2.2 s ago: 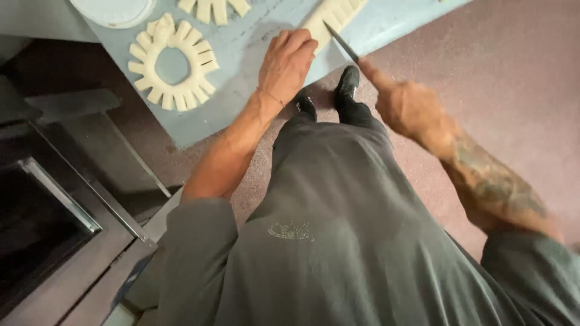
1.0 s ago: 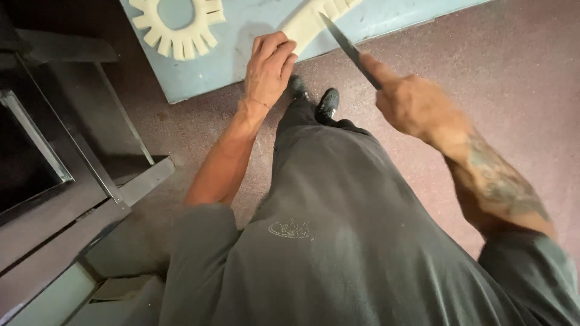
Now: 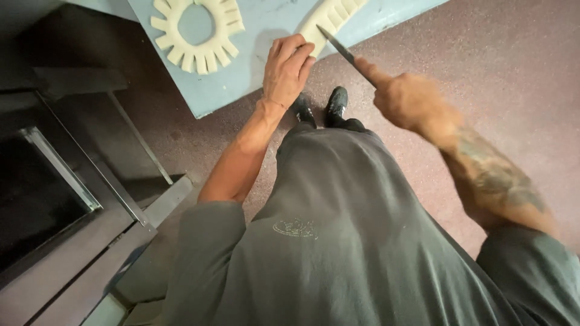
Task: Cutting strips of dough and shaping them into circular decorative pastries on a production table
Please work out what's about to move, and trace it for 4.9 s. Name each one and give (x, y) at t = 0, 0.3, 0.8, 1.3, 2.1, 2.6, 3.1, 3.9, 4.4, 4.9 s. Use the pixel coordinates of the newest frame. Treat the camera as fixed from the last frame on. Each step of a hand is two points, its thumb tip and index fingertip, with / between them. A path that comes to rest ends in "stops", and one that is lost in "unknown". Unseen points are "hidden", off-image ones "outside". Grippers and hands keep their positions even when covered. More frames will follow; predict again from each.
large kitchen knife: (349, 57) (365, 70) (357, 87) outside outside stops
strip of dough: (330, 16) (328, 22) (327, 20) outside outside outside outside outside stops
left hand: (314, 59)/(310, 48) (312, 62)/(309, 50) (306, 56)/(306, 48) (328, 36)/(323, 27) outside (399, 14)/outside outside outside outside outside
right hand: (381, 91)/(366, 57) (390, 104)/(375, 70) (385, 113)/(365, 82) outside outside outside outside outside outside outside

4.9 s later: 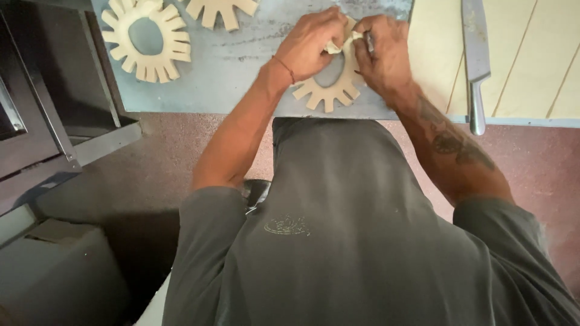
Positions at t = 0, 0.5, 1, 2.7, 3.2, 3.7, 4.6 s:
large kitchen knife: (477, 62) (477, 62) (477, 62) (477, 62) (486, 53) outside (557, 57)
strip of dough: (328, 94) (328, 95) (331, 94) outside outside stops
strip of dough: (436, 50) (436, 50) (436, 50) (436, 50) (436, 50) (524, 55) (380, 75)
left hand: (323, 47)/(331, 43) (332, 36)/(343, 39) (350, 23)/(350, 25) outside outside (451, 1)/outside (334, 48)/(346, 40)
right hand: (361, 37)/(360, 29) (379, 10)/(378, 12) (369, 15)/(365, 14) outside (465, 94)/(480, 85) (539, 102)/outside (409, 40)/(398, 22)

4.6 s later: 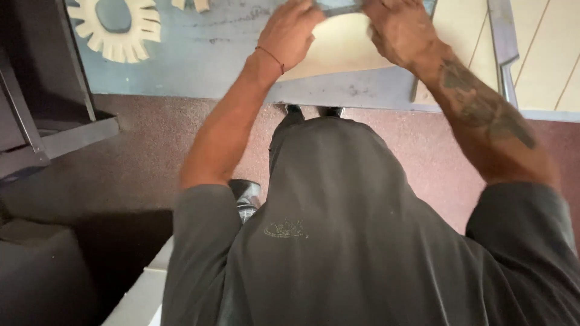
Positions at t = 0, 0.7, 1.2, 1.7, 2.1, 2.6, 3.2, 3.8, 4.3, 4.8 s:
large kitchen knife: (505, 47) (505, 47) (505, 47) (505, 47) (505, 47) (494, 81) (418, 94) (413, 95) (405, 101) (394, 100)
strip of dough: (340, 45) (340, 55) (345, 56) (343, 55) (341, 55) (334, 52) (369, 58) (348, 62) (346, 63) (382, 50)
left hand: (304, 31)/(316, 23) (340, 71)/(341, 30) (367, 64)/(363, 39) (349, 63)/(357, 37) (304, 87)/(294, 49) (407, 55)/(423, 26) (399, 55)/(427, 35) (392, 68)/(410, 40) (383, 64)/(408, 32) (362, 56)/(371, 59)
right hand: (375, 24)/(364, 5) (350, 67)/(347, 28) (371, 65)/(370, 32) (354, 90)/(359, 40) (466, 39)/(479, 20) (490, 90)/(493, 85) (412, 136)/(426, 102) (414, 142)/(423, 104) (408, 146)/(415, 109) (394, 146)/(401, 109)

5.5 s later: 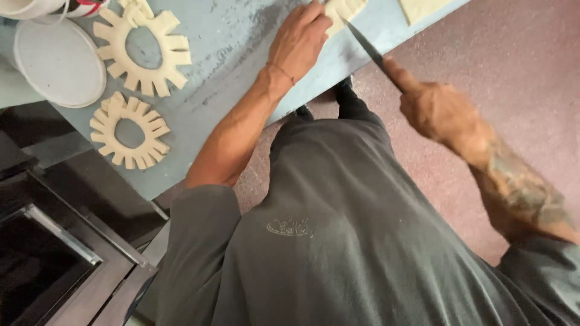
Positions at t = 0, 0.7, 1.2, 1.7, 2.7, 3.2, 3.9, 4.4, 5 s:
large kitchen knife: (374, 54) (361, 72) (340, 71) (325, 86) (323, 97) (311, 107) (310, 129) (289, 133) (288, 121)
strip of dough: (337, 16) (323, 26) (315, 32) (309, 44) (301, 56) (295, 63) (287, 76) (278, 77) (279, 69)
left hand: (325, 29)/(324, 28) (315, 47)/(312, 41) (308, 53)/(306, 44) (299, 61)/(298, 52) (290, 68)/(288, 65) (286, 76)/(288, 71) (276, 88)/(275, 85) (269, 93)/(264, 92) (264, 96)/(258, 96)
right hand: (404, 89)/(387, 53) (391, 101)/(372, 68) (373, 110)/(355, 72) (355, 116)/(340, 83) (355, 125)/(331, 91) (342, 140)/(321, 106) (335, 164)/(316, 126) (315, 166)/(297, 129) (312, 158)/(299, 127)

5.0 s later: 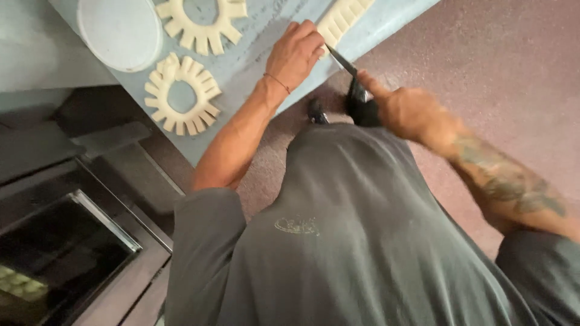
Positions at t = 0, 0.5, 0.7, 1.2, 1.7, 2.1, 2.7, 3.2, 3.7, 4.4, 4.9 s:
large kitchen knife: (352, 70) outside outside stops
strip of dough: (341, 18) outside outside outside outside outside outside outside outside stops
left hand: (321, 51)/(316, 51) (347, 27)/(332, 25) (361, 11)/(344, 3) outside (375, 14)/outside outside outside outside outside outside outside

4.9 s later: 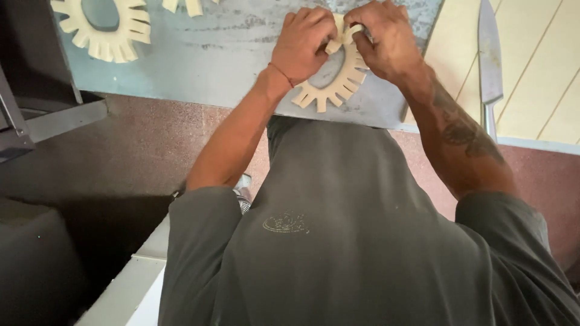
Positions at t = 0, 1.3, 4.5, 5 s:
strip of dough: (453, 56) (453, 56) (408, 57) (379, 66)
left hand: (319, 46)/(327, 40) (320, 11)/outside (402, 60)/(413, 58) (361, 93)/(384, 29)
right hand: (359, 32)/(347, 24) (353, 18)/(364, 18) (473, 103)/(467, 91) (402, 76)/(404, 44)

